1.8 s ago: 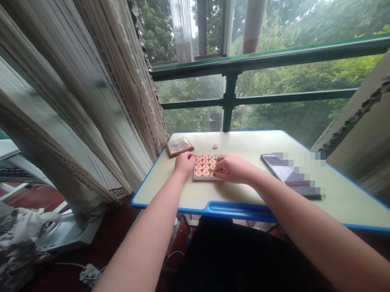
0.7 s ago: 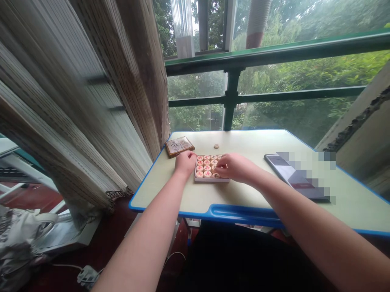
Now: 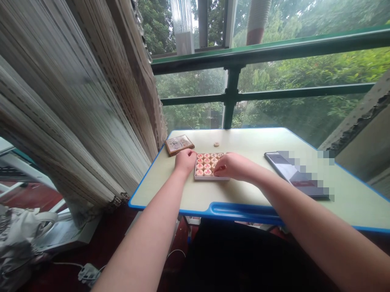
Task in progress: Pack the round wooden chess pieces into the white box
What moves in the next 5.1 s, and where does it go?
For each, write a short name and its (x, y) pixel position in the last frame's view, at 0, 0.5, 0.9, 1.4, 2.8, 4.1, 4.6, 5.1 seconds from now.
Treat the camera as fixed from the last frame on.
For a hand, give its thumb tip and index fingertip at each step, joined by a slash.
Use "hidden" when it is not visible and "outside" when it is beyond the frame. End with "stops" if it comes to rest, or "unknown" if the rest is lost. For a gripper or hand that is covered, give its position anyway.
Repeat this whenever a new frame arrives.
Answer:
round wooden chess piece: (216, 144) (216, 144) (216, 144) (216, 144) (234, 162) hidden hidden hidden
right hand: (217, 174)/(216, 175) (219, 173)/(217, 178) (220, 157)/(217, 160) (226, 148)/(220, 146) (227, 164)/(226, 161) (214, 172)/(215, 173) (218, 172)/(217, 160) (216, 182)/(224, 147)

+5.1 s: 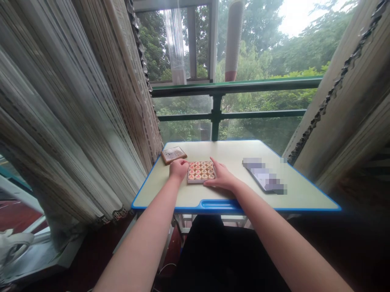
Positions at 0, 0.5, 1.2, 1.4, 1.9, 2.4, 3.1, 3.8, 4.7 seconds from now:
left hand: (186, 164)/(189, 163) (186, 165)/(189, 163) (190, 161)/(189, 161) (192, 159)/(191, 160) (194, 161)/(191, 162) (193, 160)/(192, 161) (193, 161)/(191, 162) (192, 160)/(191, 160) (197, 161)/(199, 165)
right hand: (205, 184)/(211, 156) (205, 184)/(210, 156) (213, 161)/(213, 158) (211, 162)/(209, 161) (212, 162)/(209, 163) (213, 161)/(208, 161) (212, 161)/(209, 161) (210, 159)/(208, 160) (205, 162)/(203, 165)

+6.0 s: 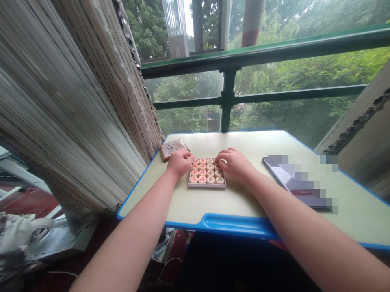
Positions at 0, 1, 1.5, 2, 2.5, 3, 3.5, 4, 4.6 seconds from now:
white box of chess pieces: (207, 173) (207, 173) (207, 173) (207, 172) (208, 171) (211, 170) (210, 169) (212, 171) (214, 166)
left hand: (193, 155)/(193, 159) (191, 155)/(194, 160) (196, 159)/(192, 150) (200, 190)/(194, 151) (201, 186)/(196, 151) (203, 184)/(198, 151) (204, 184)/(198, 152) (205, 185)/(200, 153) (206, 179)/(196, 152)
right hand: (219, 160)/(215, 163) (226, 157)/(218, 160) (219, 175)/(220, 146) (224, 192)/(221, 151) (225, 189)/(221, 150) (227, 188)/(223, 149) (228, 187)/(223, 149) (230, 189)/(224, 152) (230, 184)/(228, 149)

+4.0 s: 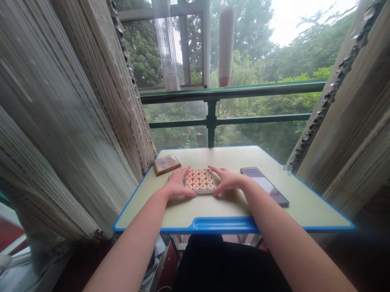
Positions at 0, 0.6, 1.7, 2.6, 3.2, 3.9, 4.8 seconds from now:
white box of chess pieces: (200, 181) (202, 177) (198, 171) stops
left hand: (194, 194)/(190, 167) (195, 189)/(186, 166) (191, 182)/(184, 164) (159, 165)/(151, 162) (159, 167)/(156, 162) (156, 166)/(159, 163) (149, 168)/(153, 163)
right hand: (215, 195)/(210, 165) (214, 191)/(212, 162) (210, 181)/(212, 158) (175, 156)/(173, 151) (167, 166)/(169, 159) unknown

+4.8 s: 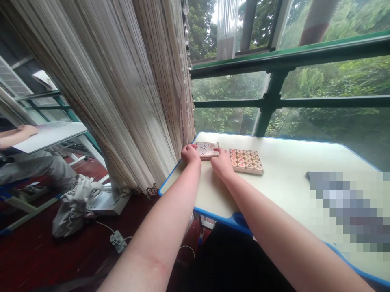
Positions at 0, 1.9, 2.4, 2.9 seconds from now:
brown printed box lid: (207, 150) (211, 146) (212, 148) (218, 145)
left hand: (191, 149)/(195, 145) (196, 146)/(198, 145) (190, 143)/(197, 146) (204, 138)/(210, 141)
right hand: (215, 159)/(215, 149) (223, 142)/(228, 133) (230, 145)/(234, 137) (233, 142)/(231, 136)

